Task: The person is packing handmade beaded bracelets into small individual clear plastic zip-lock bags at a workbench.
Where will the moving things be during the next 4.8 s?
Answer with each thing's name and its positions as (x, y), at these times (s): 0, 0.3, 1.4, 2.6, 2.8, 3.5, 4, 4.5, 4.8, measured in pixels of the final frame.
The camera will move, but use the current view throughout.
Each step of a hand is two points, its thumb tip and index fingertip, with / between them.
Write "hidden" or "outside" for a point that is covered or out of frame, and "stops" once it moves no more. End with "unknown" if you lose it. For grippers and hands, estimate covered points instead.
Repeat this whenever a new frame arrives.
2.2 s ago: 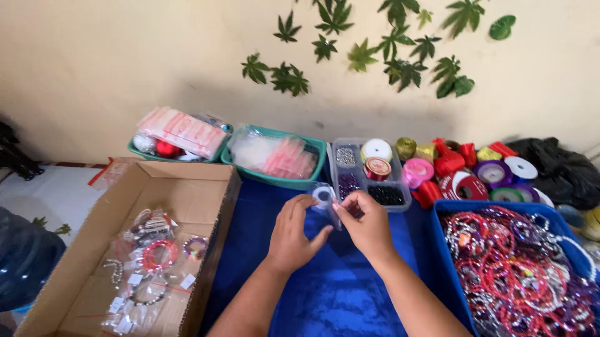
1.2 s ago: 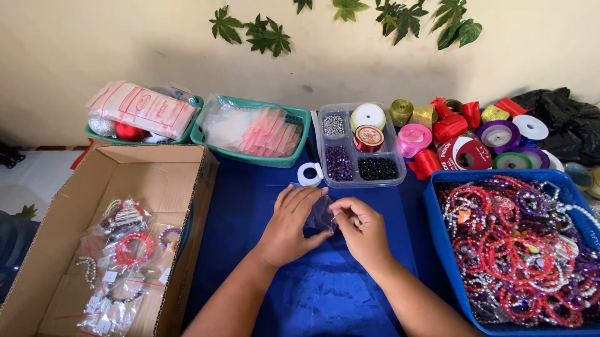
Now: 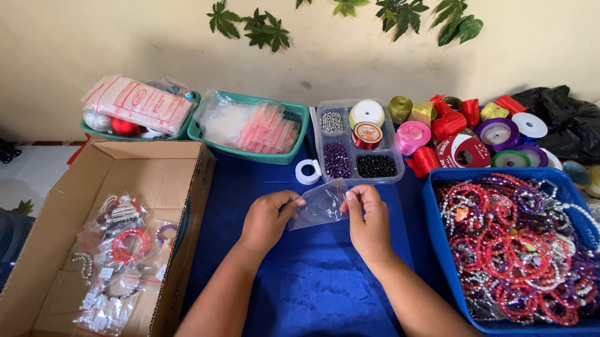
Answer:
small clear zip-lock bag: (319, 205) (318, 205) (321, 210) (321, 210) (319, 211) (315, 213) (319, 214) (323, 218) (325, 236)
silver bead bracelet with orange charm: hidden hidden hidden (399, 219) (356, 235) (344, 213) (335, 214) (325, 219) (327, 224)
left hand: (302, 202)/(300, 203) (304, 205)/(296, 182) (331, 228)/(319, 187) (330, 229)/(317, 192) (330, 230)/(315, 192) (329, 236)/(317, 194) (330, 237)/(318, 195) (336, 242)/(319, 201) (330, 227)/(326, 207)
right hand: (348, 194)/(347, 199) (344, 196)/(346, 198) (357, 252)/(362, 228) (415, 220)/(410, 215) (372, 232)/(368, 226) (355, 206)/(351, 201) (349, 203)/(344, 202) (341, 208)/(344, 204) (340, 208)/(344, 209)

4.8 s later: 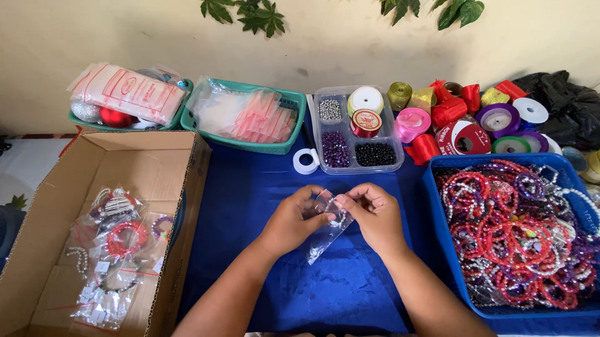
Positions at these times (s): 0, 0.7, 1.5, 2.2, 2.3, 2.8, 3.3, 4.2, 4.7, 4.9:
silver bead bracelet with orange charm: (329, 215) (329, 223) (330, 239) (336, 244) (336, 244) (334, 243) (329, 246) (330, 235) (334, 239) (331, 242)
left hand: (332, 219)/(328, 198) (329, 210)/(333, 200) (317, 196)/(324, 197) (324, 205)/(324, 207) (325, 205)/(326, 206) (323, 204)/(324, 203) (326, 209)/(328, 206) (313, 195)/(318, 197) (316, 196)/(323, 200) (318, 201)/(322, 203)
right hand: (342, 199)/(345, 200) (342, 199)/(336, 194) (344, 198)/(347, 183) (335, 206)/(349, 175) (335, 205)/(350, 174) (337, 204)/(353, 177) (338, 205)/(353, 186) (352, 193)/(356, 182) (339, 205)/(355, 174) (336, 206)/(349, 176)

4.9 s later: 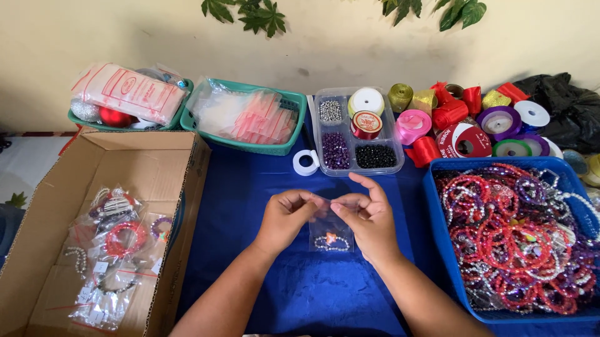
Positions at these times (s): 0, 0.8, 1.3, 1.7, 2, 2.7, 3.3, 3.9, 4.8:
small clear zip-lock bag: (331, 226) (327, 220) (318, 196) (257, 172) (249, 175) (250, 170) stops
silver bead bracelet with orange charm: (331, 242) (326, 237) (308, 214) (261, 191) (255, 193) hidden hidden hidden (253, 190)
small clear zip-lock bag: hidden hidden hidden hidden hidden hidden hidden (248, 123) (316, 194)
left hand: (318, 202)/(322, 203) (311, 192)/(319, 196) (302, 200)/(306, 187) (247, 179)/(239, 165) (241, 181)/(216, 159) (278, 190)/(272, 180) (271, 185)/(270, 181) (272, 181)/(231, 151) (297, 193)/(283, 162)
right hand: (336, 207)/(349, 177) (347, 197)/(349, 184) (352, 200)/(360, 180) (344, 207)/(352, 189) (341, 208)/(349, 192) (257, 174)/(260, 163) (254, 120)/(247, 106) (265, 117)/(262, 111) (348, 194)/(342, 189)

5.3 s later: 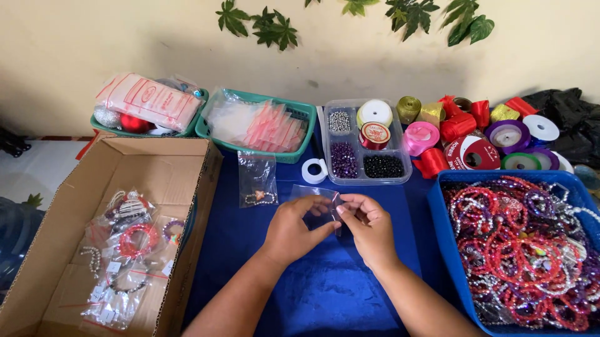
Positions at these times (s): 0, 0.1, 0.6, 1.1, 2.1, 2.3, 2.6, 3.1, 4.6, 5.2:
small clear zip-lock bag: (315, 203) (317, 203) (313, 207) (319, 235) (320, 229) (318, 226) (332, 224) (359, 221) (317, 203) (317, 203)
purple and silver bead bracelet: hidden hidden hidden hidden hidden hidden hidden hidden (442, 207) (357, 211)
left hand: (337, 226)/(329, 200) (336, 226)/(325, 192) (321, 212)/(319, 196) (325, 212)/(325, 202) (335, 239)/(332, 195) (336, 233)/(331, 196) (336, 233)/(331, 194) (340, 232)/(334, 195) (346, 236)/(337, 187) (343, 223)/(336, 221)
right hand: (340, 209)/(341, 199) (337, 211)/(338, 201) (340, 213)/(337, 210) (338, 214)/(332, 208) (333, 215)/(332, 207) (332, 215)/(334, 207) (342, 212)/(346, 205) (420, 230)/(424, 210) (439, 192)/(428, 188) (376, 194)/(374, 188)

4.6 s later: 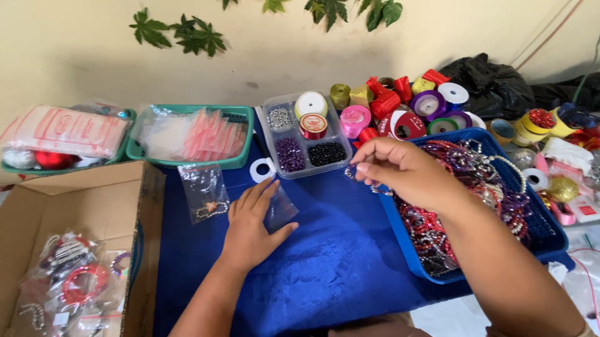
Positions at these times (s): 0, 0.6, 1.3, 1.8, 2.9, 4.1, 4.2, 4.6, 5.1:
small clear zip-lock bag: (278, 207) (278, 207) (278, 207) (278, 207) (278, 207) (278, 207) (278, 207) (247, 207) (253, 226)
purple and silver bead bracelet: (367, 181) (297, 200) (274, 196) (284, 208) (269, 197) (280, 193) (285, 188) stops
left hand: (293, 227)/(275, 182) (286, 215)/(280, 214) (251, 195)/(254, 173) (280, 210)/(288, 209) (267, 201)/(271, 185) (273, 206)/(265, 188) (271, 206)/(257, 183) (274, 214)/(253, 182) (267, 207)/(262, 188)
right hand: (362, 167)/(353, 165) (310, 181)/(308, 175) (292, 201)/(289, 194) (288, 208)/(286, 201) (283, 209)/(277, 200) (295, 198)/(295, 189) (299, 194)/(299, 185) stops

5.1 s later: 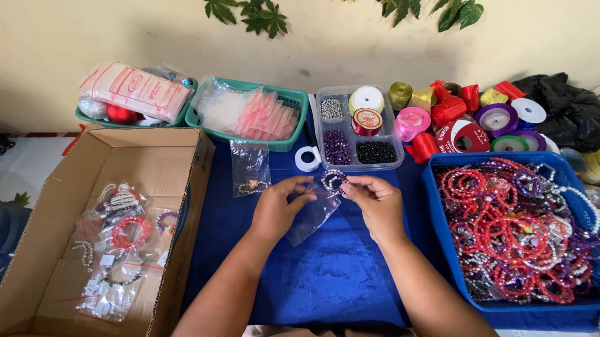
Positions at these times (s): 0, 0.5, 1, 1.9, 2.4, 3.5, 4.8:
small clear zip-lock bag: (312, 215) (307, 215) (311, 229) (324, 208) (330, 215) (325, 219) (322, 213)
purple and silver bead bracelet: (334, 182) (319, 196) (318, 203) (324, 222) (331, 228) (325, 232) (323, 229)
left hand: (312, 199)/(311, 179) (310, 197)/(310, 177) (320, 210)/(321, 189) (309, 187)/(305, 188) (312, 192)/(315, 192) (318, 199)/(315, 199) (309, 188)/(318, 189)
right hand: (347, 188)/(348, 179) (333, 200)/(332, 191) (330, 204)/(328, 194) (337, 194)/(341, 177) (337, 195)/(334, 189) (335, 196)/(332, 193) (344, 190)/(336, 189)

